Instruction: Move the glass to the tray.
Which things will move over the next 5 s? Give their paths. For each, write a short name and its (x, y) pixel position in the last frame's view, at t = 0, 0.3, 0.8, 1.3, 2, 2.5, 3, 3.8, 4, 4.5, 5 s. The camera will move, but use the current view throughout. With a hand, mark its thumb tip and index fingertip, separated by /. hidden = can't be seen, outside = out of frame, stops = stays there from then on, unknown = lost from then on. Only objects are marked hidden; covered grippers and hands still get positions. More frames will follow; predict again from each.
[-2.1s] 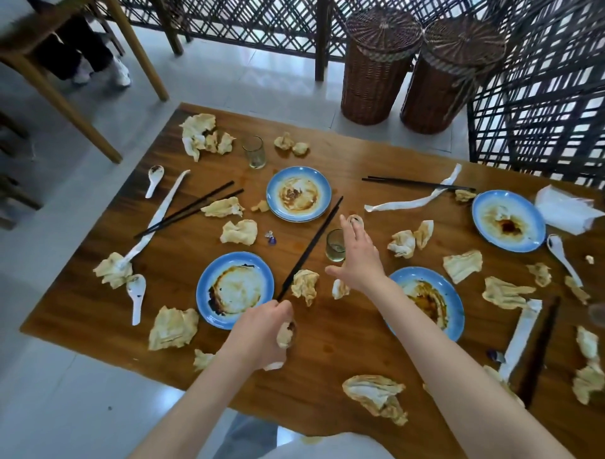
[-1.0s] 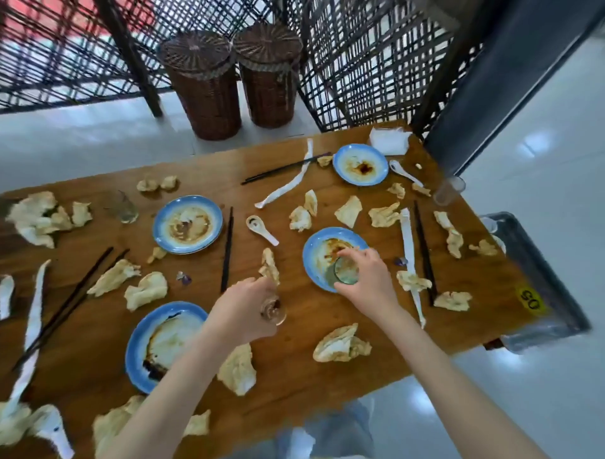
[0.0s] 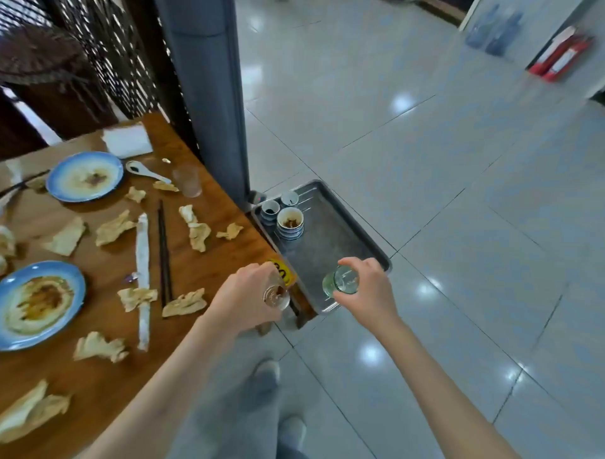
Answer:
clear glass with brown residue: (276, 297) (316, 257) (320, 217) (313, 233) (299, 249) (298, 247) (298, 247) (304, 234) (304, 234) hidden hidden
green-tinted glass: (341, 282) (364, 251) (356, 214) (330, 230) (312, 246) stops
left hand: (282, 307)/(279, 280) (322, 264)/(318, 241) (325, 223)/(318, 206) (318, 238)/(310, 225) (304, 253)/(296, 243) (301, 250)/(293, 242) (302, 251)/(293, 243) (306, 236)/(275, 218) (312, 225)/(275, 204) (255, 259)/(174, 248) (125, 315)/(16, 306)
right hand: (335, 292)/(336, 263) (361, 256)/(359, 233) (355, 214)/(350, 196) (330, 229)/(322, 216) (315, 244)/(306, 233) (312, 246)/(305, 236) (311, 248)/(305, 236) (314, 230)/(303, 202) (318, 221)/(300, 187) (285, 234)/(252, 186) (188, 264)/(167, 209)

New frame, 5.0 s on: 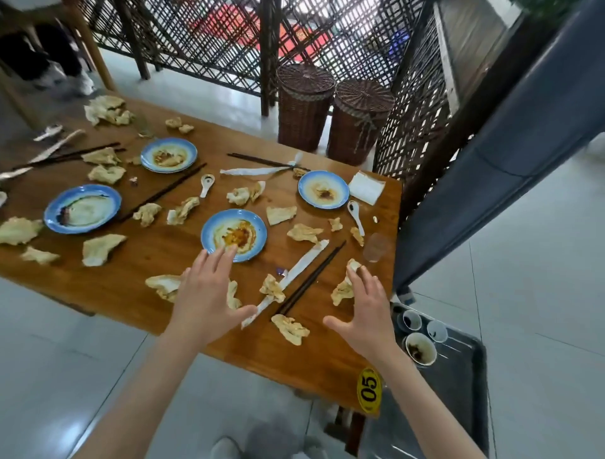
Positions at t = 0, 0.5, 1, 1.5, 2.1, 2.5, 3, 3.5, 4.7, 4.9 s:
clear ribbed glass: (375, 248) (375, 248) (375, 248) (357, 238) (237, 207) (176, 190) (151, 157) (149, 156) (197, 235) (244, 292)
green-tinted glass with dark specks: (144, 127) (144, 127) (144, 127) (144, 127) (144, 127) (144, 127) (144, 127) (144, 127) (182, 181) (219, 224)
left hand: (261, 304)/(233, 242) (290, 258)/(277, 208) (300, 237)/(287, 193) (277, 232)/(265, 189) (163, 202)/(153, 159) (110, 172)/(98, 132) (126, 146)/(121, 113) (148, 123)/(142, 99) (183, 198)/(192, 161) (221, 244)/(232, 204)
right hand: (321, 311)/(348, 263) (346, 271)/(373, 239) (365, 250)/(375, 225) (352, 241)/(358, 224) (229, 207)/(241, 194) (168, 195)/(179, 180) (148, 159)/(157, 148) (145, 161)/(161, 147) (192, 238)/(219, 224) (237, 292)/(268, 276)

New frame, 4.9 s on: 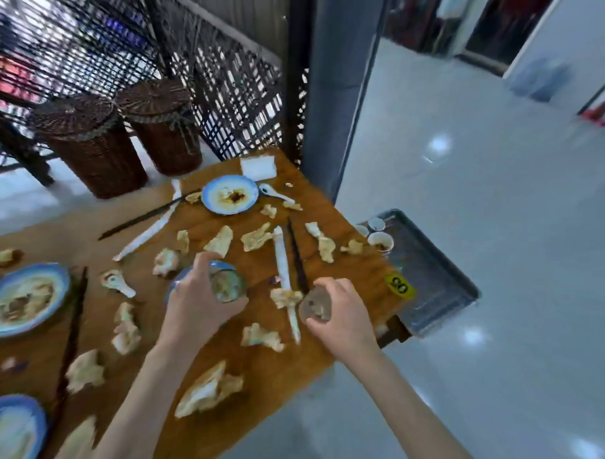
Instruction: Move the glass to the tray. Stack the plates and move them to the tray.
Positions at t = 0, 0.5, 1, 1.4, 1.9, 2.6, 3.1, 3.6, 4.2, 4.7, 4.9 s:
clear ribbed glass: (315, 306) (470, 274) (488, 237) (450, 251) (421, 272) (412, 273) (416, 272) (416, 272) hidden hidden hidden
green-tinted glass with dark specks: (227, 286) (393, 259) (442, 230) (428, 254) (407, 279) (403, 275) (407, 276) (407, 276) hidden hidden hidden
left hand: (248, 298)/(220, 259) (410, 272)/(391, 246) (450, 239)/(436, 220) (434, 262)/(421, 247) (413, 287)/(401, 273) (407, 283)/(391, 271) (411, 287)/(387, 266) (447, 260)/(419, 230) (436, 275)/(386, 252) (344, 343)/(272, 320) (301, 361)/(227, 334)
right hand: (304, 314)/(311, 279) (457, 284)/(456, 258) (478, 249)/(474, 228) (446, 263)/(436, 243) (416, 282)/(411, 259) (405, 283)/(403, 258) (413, 285)/(409, 255) (444, 265)/(436, 228) (459, 255)/(436, 206) (384, 300)/(366, 240) (350, 318)/(337, 254)

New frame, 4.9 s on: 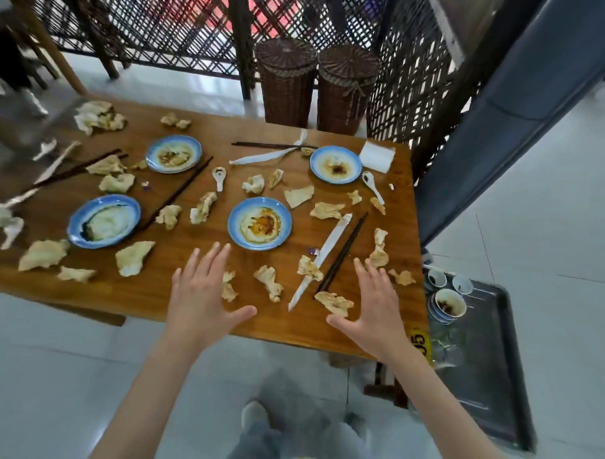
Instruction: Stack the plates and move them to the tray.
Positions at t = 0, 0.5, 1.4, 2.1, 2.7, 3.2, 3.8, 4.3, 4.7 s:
blue-rimmed plate with orange sauce: (259, 223) (259, 223) (261, 229) (307, 183) (334, 170) (337, 170) (336, 171) (301, 160) (237, 153)
left hand: (258, 303)/(225, 240) (250, 253)/(230, 207) (232, 211)/(235, 209) (284, 166)/(285, 160) (311, 156)/(311, 150) (315, 151)/(315, 148) (313, 156)/(311, 155) (274, 146)/(274, 146) (205, 143)/(208, 146)
right hand: (324, 311)/(357, 255) (304, 270)/(335, 229) (293, 223)/(289, 220) (336, 183)/(333, 177) (359, 172)/(362, 165) (359, 175)/(363, 172) (357, 176)/(364, 170) (325, 162)/(331, 155) (261, 155)/(265, 147)

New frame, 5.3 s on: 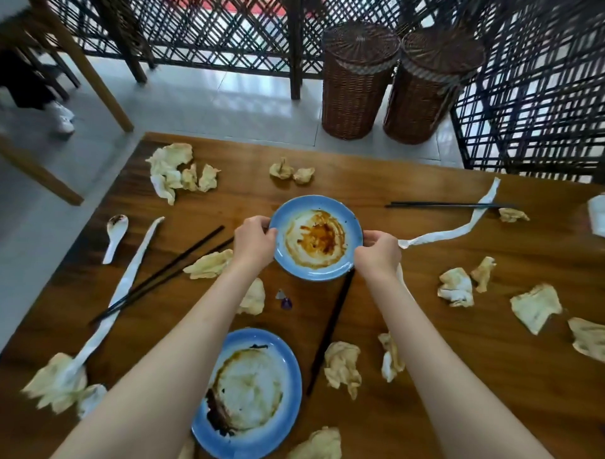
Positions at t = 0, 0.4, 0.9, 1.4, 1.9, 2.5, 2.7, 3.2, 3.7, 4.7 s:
blue-rimmed plate with orange sauce: (315, 238) (313, 235) (312, 234) (313, 235) (299, 255) (263, 350) (258, 374) (254, 378) (251, 382) (257, 374)
left hand: (273, 223)/(270, 219) (273, 219)/(269, 214) (274, 219)/(270, 214) (276, 222)/(271, 222) (257, 242)/(257, 241) (208, 339)/(212, 332) (204, 362)/(204, 349) (203, 368)/(199, 352) (198, 376)/(194, 369) (206, 353)/(210, 350)
right hand: (358, 248)/(356, 235) (354, 246)/(351, 238) (353, 245)/(353, 234) (352, 247)/(357, 233) (341, 269)/(349, 252) (312, 362)/(322, 341) (307, 387)/(319, 362) (305, 391)/(314, 367) (303, 394)/(312, 367) (306, 388)/(314, 354)

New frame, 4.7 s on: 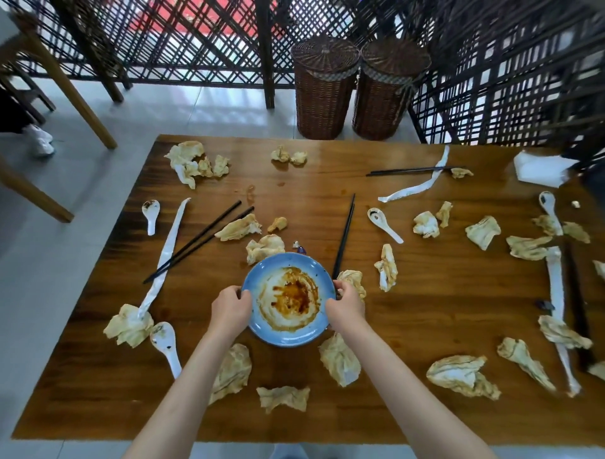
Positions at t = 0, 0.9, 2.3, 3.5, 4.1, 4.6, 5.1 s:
blue-rimmed plate with orange sauce: (288, 299) (538, 327) outside outside outside outside outside
left hand: (247, 287)/(247, 290) (480, 288)/(483, 309) outside outside outside outside outside
right hand: (328, 301)/(330, 280) (604, 354)/(602, 328) outside outside outside outside outside

